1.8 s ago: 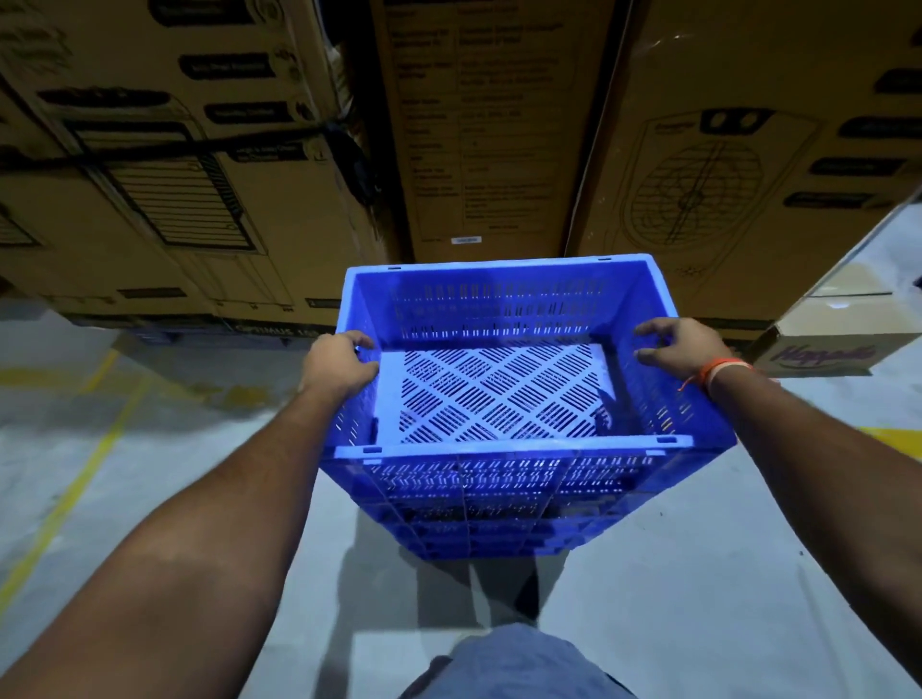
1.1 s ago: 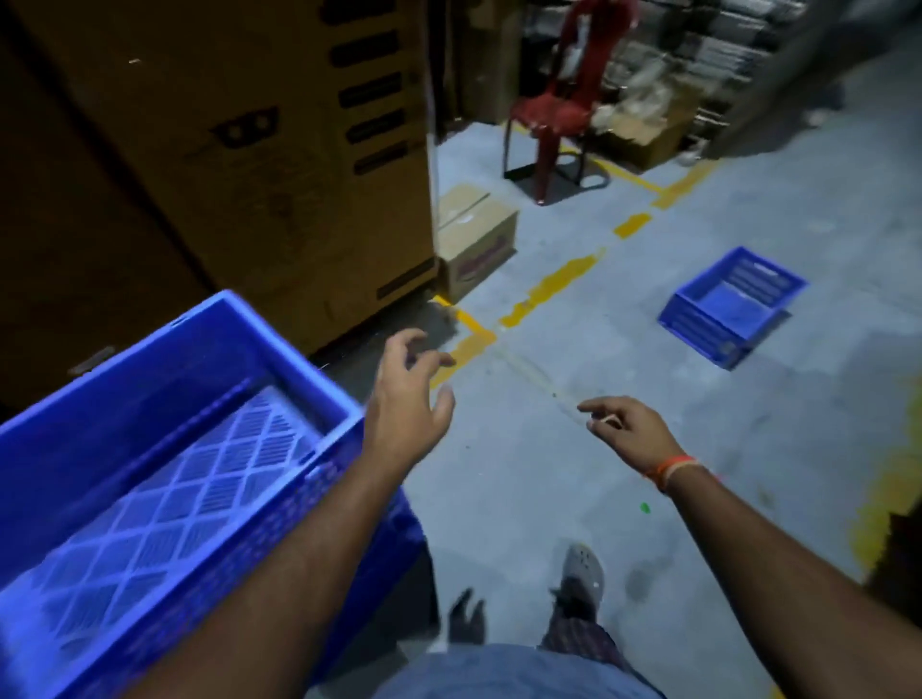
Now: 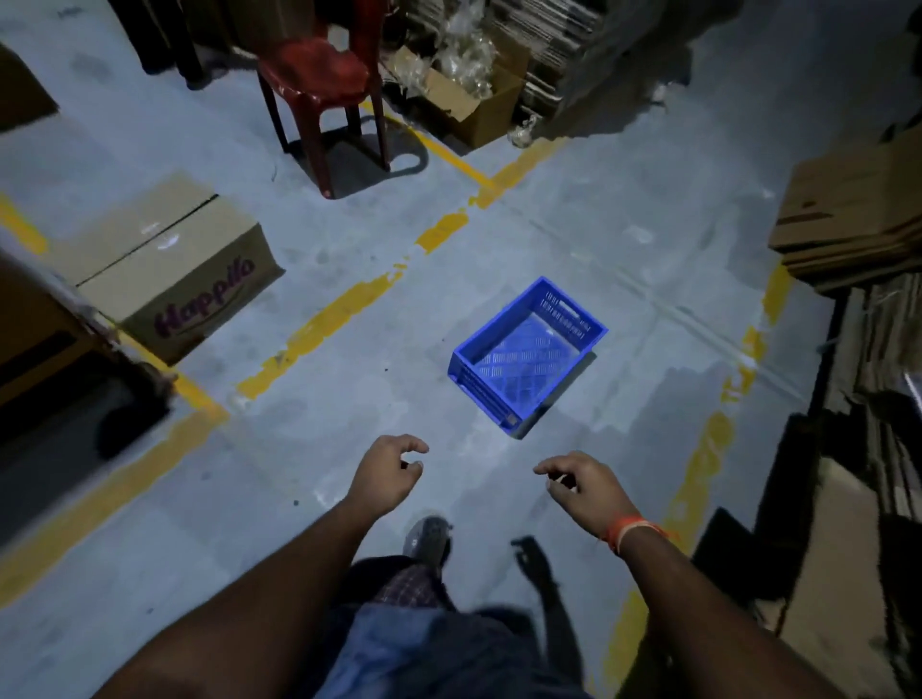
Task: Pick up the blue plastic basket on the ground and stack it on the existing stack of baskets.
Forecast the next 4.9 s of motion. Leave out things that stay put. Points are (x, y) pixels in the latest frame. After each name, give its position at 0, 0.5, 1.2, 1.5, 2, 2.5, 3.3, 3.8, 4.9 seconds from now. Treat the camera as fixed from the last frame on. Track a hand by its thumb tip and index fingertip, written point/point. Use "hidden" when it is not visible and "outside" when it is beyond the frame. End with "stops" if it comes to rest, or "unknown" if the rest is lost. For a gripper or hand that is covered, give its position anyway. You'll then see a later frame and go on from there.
blue perforated plastic basket: (527, 355) (527, 355) (527, 355) (527, 355) (533, 347) (573, 307) (479, 428) (369, 643) outside
left hand: (418, 467)/(426, 456) (502, 350)/(501, 341) (536, 366)/(524, 361) (518, 374)/(506, 371) (505, 371)/(496, 366) (553, 343)/(539, 345) (537, 571)/(519, 589) outside unknown
right hand: (556, 490)/(538, 479) (636, 318)/(624, 316) (604, 301)/(592, 295) (578, 311)/(568, 305) (571, 307)/(564, 303) (609, 247)/(601, 242) (483, 304)/(467, 307) (307, 474)/(289, 490) outside

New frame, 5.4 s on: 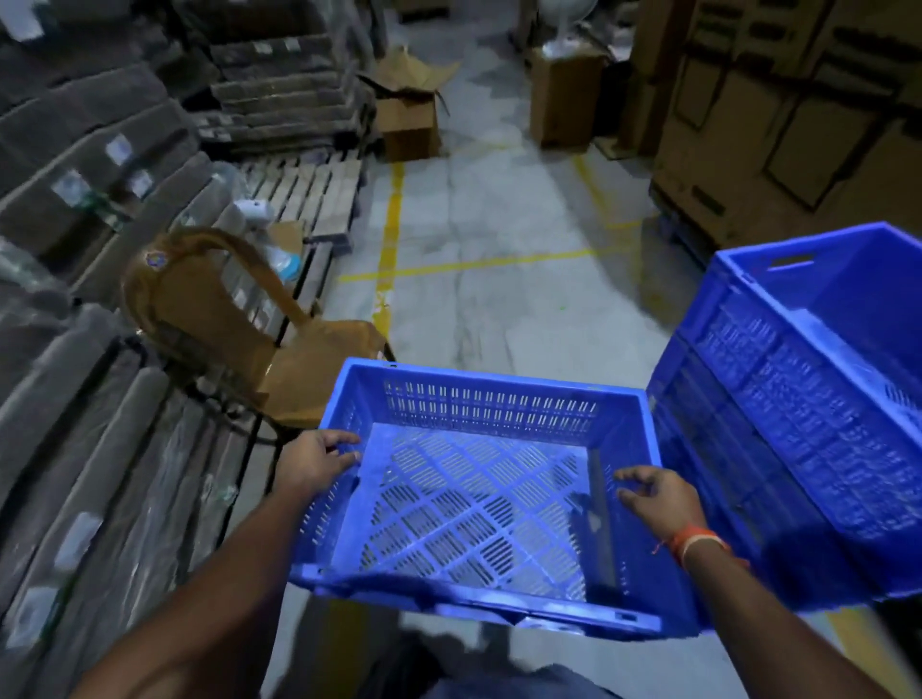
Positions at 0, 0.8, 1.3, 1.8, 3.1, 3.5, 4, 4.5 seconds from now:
blue perforated plastic basket: (487, 499) (527, 393) (570, 394) (591, 366) outside outside outside outside
left hand: (358, 462)/(356, 450) (488, 307)/(495, 304) (547, 297)/(552, 294) (579, 253)/(576, 249) outside (893, 173)/(900, 168) (872, 178)/(876, 171) (885, 179)/(888, 171)
right hand: (619, 497)/(615, 482) (609, 489)/(618, 483) (669, 514)/(679, 507) (713, 492)/(724, 489) outside outside outside outside

